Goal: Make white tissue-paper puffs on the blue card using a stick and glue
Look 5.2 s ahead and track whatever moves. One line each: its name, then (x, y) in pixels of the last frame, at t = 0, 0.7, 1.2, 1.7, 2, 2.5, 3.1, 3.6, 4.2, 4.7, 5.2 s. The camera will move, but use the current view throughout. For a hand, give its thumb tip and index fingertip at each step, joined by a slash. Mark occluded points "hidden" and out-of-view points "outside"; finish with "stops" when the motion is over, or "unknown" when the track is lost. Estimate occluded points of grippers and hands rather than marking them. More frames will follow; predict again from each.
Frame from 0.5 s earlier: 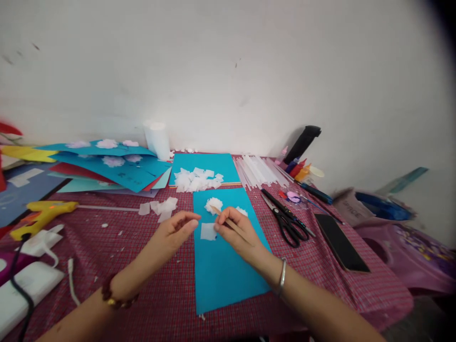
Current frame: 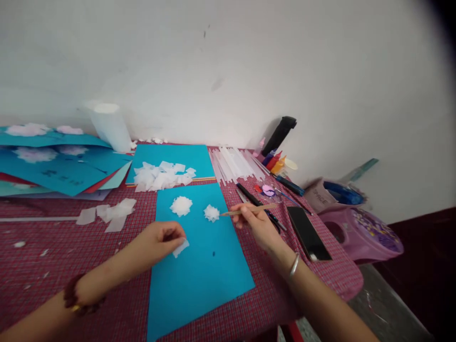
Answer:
flat wooden stick: (249, 210) (238, 203) (237, 202) (236, 205) (238, 202) (241, 199) (241, 199) (240, 199) (249, 200) (241, 207) (241, 211)
small white tissue-paper square: (181, 248) (203, 222) (202, 225) (203, 224) (202, 223) (204, 222) (204, 221) (217, 221) (220, 213) (220, 212) (217, 207)
left hand: (184, 239)/(180, 245) (196, 226)/(200, 229) (196, 229)/(199, 232) (195, 229)/(198, 230) (196, 228)/(198, 229) (197, 226)/(200, 229) (197, 226)/(200, 228) (211, 222)/(213, 220) (215, 212)/(213, 214) (217, 206)/(215, 210) (212, 198)/(209, 206)
right hand: (240, 207)/(232, 211) (226, 205)/(225, 210) (226, 202)/(225, 207) (224, 205)/(225, 212) (226, 203)/(225, 208) (234, 196)/(232, 204) (231, 198)/(230, 205) (231, 199)/(230, 204) (239, 198)/(238, 203) (229, 209)/(226, 215) (230, 210)/(225, 213)

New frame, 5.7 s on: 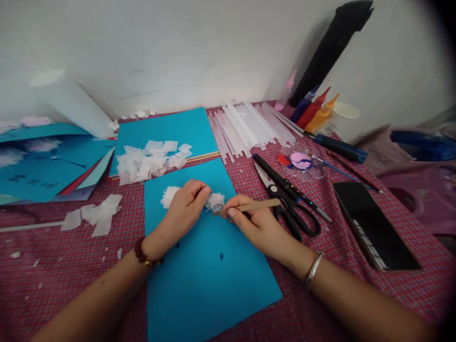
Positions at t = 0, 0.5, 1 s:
flat wooden stick: (248, 207) (255, 198) (255, 203)
left hand: (209, 188)/(209, 198) (208, 205)/(214, 195) (210, 198)/(213, 195)
right hand: (231, 210)/(226, 215) (237, 199)/(232, 203) (236, 205)/(231, 213)

